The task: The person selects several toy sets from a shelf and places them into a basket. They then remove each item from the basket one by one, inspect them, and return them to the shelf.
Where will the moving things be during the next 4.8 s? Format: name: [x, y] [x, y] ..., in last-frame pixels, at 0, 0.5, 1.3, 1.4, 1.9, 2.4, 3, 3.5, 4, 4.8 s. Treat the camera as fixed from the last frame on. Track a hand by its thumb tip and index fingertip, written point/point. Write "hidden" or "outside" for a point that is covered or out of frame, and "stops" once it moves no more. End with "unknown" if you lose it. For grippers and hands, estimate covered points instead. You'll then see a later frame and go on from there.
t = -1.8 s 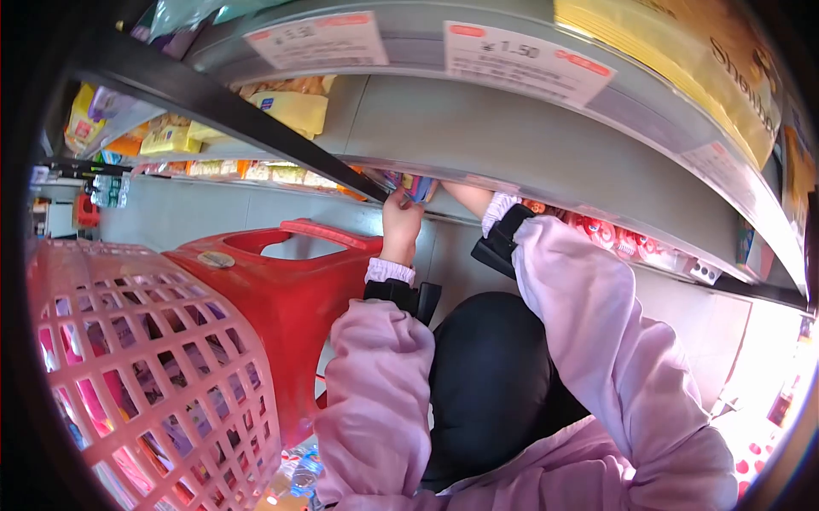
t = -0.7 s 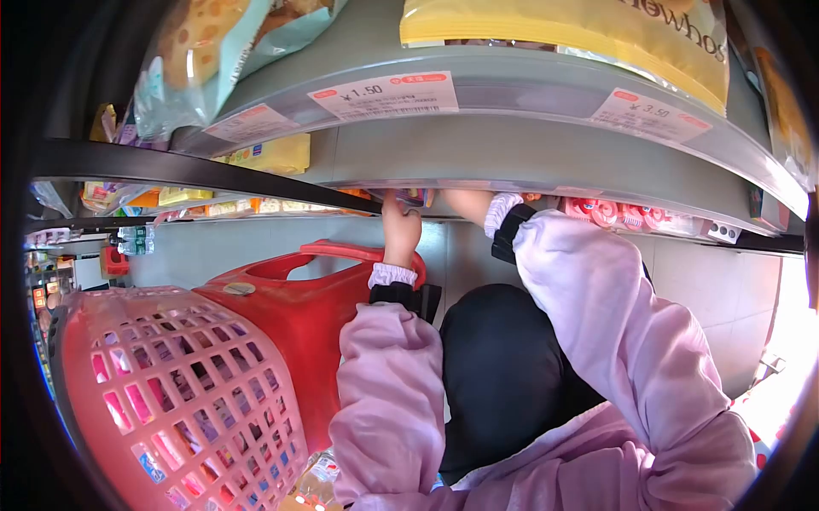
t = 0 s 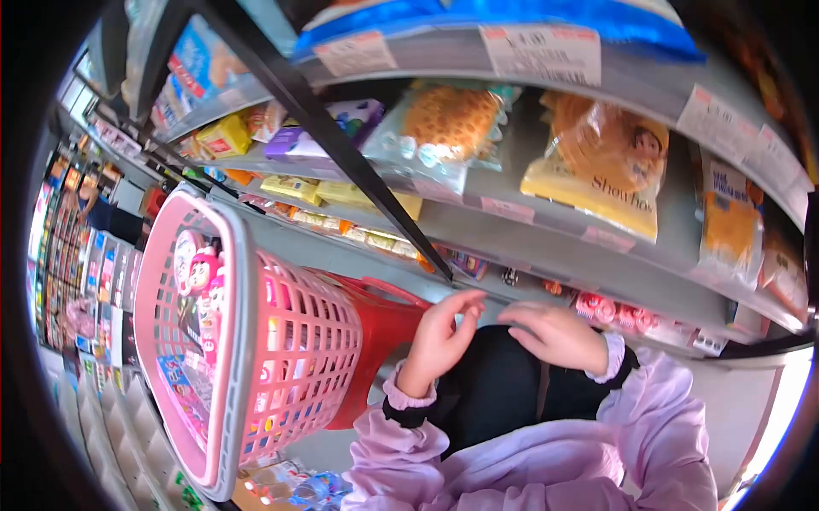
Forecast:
pink doll-shaped bottle: [202, 272] [202, 272] [202, 272] [202, 272] [202, 272] [202, 272] [196, 314] hidden hidden hidden
left hand: [474, 311]/[479, 293] [474, 398]/[487, 376] unknown
right hand: [518, 335]/[508, 320] [548, 396]/[541, 376] unknown

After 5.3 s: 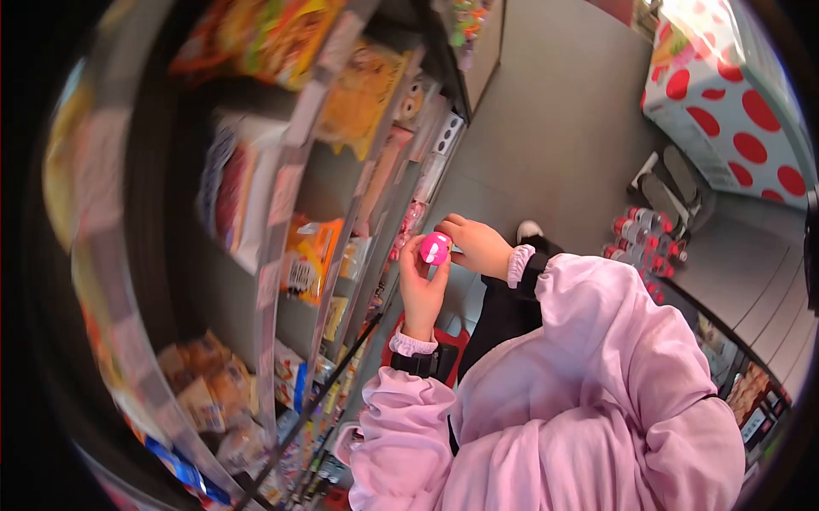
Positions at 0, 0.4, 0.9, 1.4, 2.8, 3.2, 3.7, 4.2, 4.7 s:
pink doll-shaped bottle: [438, 248] [461, 182] [465, 139] [460, 127] [456, 123] stops
left hand: [447, 258]/[424, 235] [474, 187]/[464, 170] [473, 146]/[463, 133] [466, 132]/[459, 124] [465, 134]/[452, 116] [471, 172]/[458, 157] [473, 248]/[464, 234] [494, 302]/[486, 291] [441, 384]/[432, 378]
right hand: [449, 255]/[439, 233] [473, 189]/[469, 173] [474, 147]/[473, 131] [470, 142]/[467, 127] [473, 138]/[472, 134] [481, 164]/[481, 153] [493, 240]/[485, 234] [499, 282]/[489, 283] [453, 375]/[447, 373]

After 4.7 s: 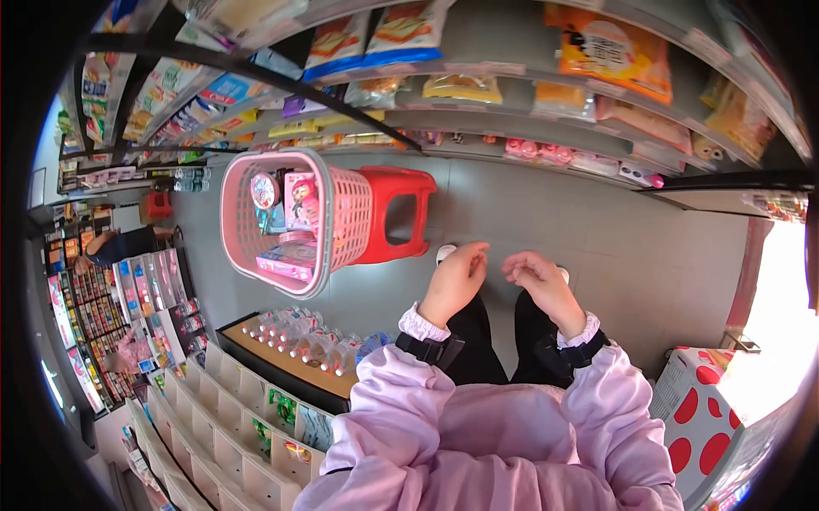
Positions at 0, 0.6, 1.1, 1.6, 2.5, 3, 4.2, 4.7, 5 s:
pink doll-shaped bottle: hidden [295, 206] [300, 207] [238, 204] [601, 262] [664, 233] [647, 182] stops
left hand: [479, 262]/[481, 245] [289, 200]/[283, 187] [297, 198]/[298, 190] [238, 207]/[229, 195] [604, 281]/[605, 245] [663, 250]/[666, 226] [644, 188]/[650, 179] [646, 190]/[651, 178] [651, 195]/[654, 181]
right hand: [516, 273]/[508, 263] [283, 203]/[287, 185] [285, 196]/[293, 193] [257, 220]/[253, 193] [599, 279]/[616, 258] [660, 263]/[672, 246] [652, 193]/[650, 188] stops

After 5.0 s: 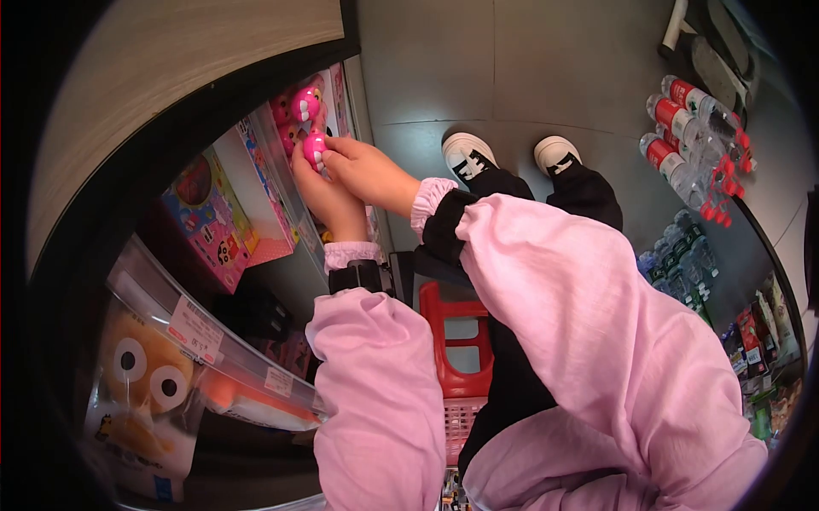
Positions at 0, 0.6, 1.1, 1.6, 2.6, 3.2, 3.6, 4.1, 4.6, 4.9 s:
pink doll-shaped bottle: [316, 148] [311, 143] [316, 131] [308, 133] stops
orange doll-shaped bottle with pink cap: [445, 446] [445, 446] [445, 446] [445, 446] [445, 446] [445, 446] [445, 446] [452, 445] [452, 459] [454, 490]
left hand: [338, 145]/[304, 141] [337, 140]/[302, 136] [329, 126]/[312, 111] [366, 171]/[322, 165] [508, 415]/[475, 416] [485, 453]/[467, 455] [462, 483]/[453, 484] [451, 441]/[451, 439] [455, 455]/[451, 452] [456, 487]/[451, 484]
right hand: [324, 154]/[322, 155] [315, 151]/[320, 156] [319, 130]/[317, 136] [344, 161]/[349, 151] [507, 430]/[497, 404] [483, 460]/[479, 442] [466, 491]/[461, 480] [457, 484]/[453, 479] [458, 482]/[453, 477] [469, 488]/[457, 486]

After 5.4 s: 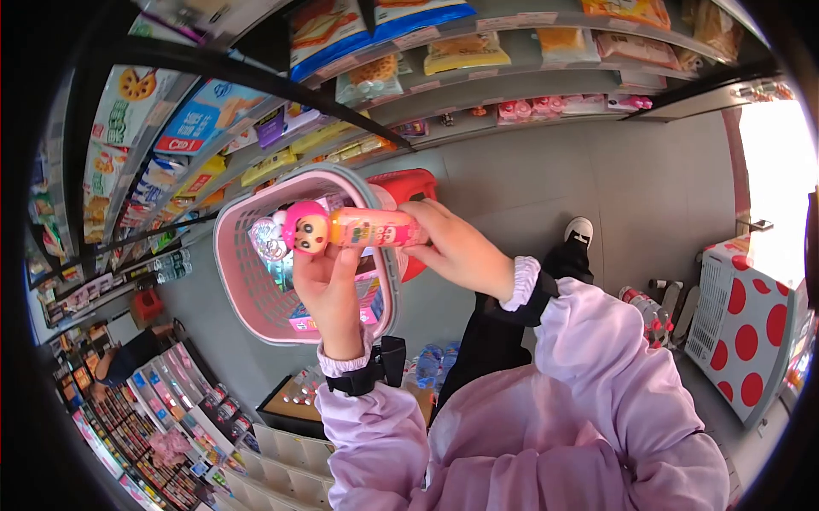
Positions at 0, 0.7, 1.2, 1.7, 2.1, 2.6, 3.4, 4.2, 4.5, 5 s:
orange doll-shaped bottle with pink cap: [352, 229] [617, 190] [683, 159] [662, 132] [635, 114] [626, 108] stops
left hand: [343, 244]/[324, 217] [630, 200]/[618, 166] [691, 170]/[679, 150] [663, 143]/[661, 126] [635, 121]/[635, 108] [627, 113]/[627, 101] [629, 111]/[632, 104] [626, 108]/[626, 101] [629, 113]/[630, 96] [642, 137]/[639, 129]
right hand: [412, 252]/[403, 211] [630, 206]/[630, 185] [696, 177]/[691, 164] [678, 142]/[670, 136] [650, 122]/[642, 118] [639, 113]/[631, 108] [640, 114]/[635, 108] [643, 112]/[636, 107] [647, 116]/[639, 113] [660, 142]/[651, 139]

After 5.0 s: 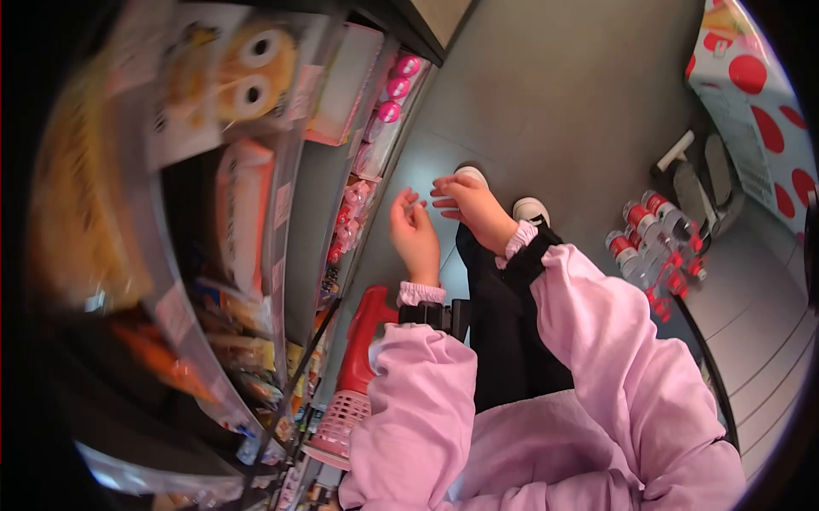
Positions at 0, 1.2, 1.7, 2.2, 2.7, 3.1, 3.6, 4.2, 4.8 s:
round pink cartoon tin: hidden hidden hidden [354, 464] [337, 483] [342, 479] [407, 423] [419, 271] [381, 172]
left hand: [418, 205]/[408, 190] [386, 434]/[370, 429] [333, 482]/[323, 480] [363, 458]/[354, 454] [338, 485]/[336, 480] [338, 486]/[335, 477] [385, 432]/[391, 414] [408, 292]/[398, 275] [384, 189]/[375, 187]
right hand: [443, 183]/[434, 183] [401, 429]/[399, 424] [332, 486]/[330, 481] [351, 477]/[347, 472] [340, 487]/[333, 477] [346, 479]/[343, 467] [420, 428]/[419, 408] [440, 258]/[433, 236] [382, 195]/[385, 169]

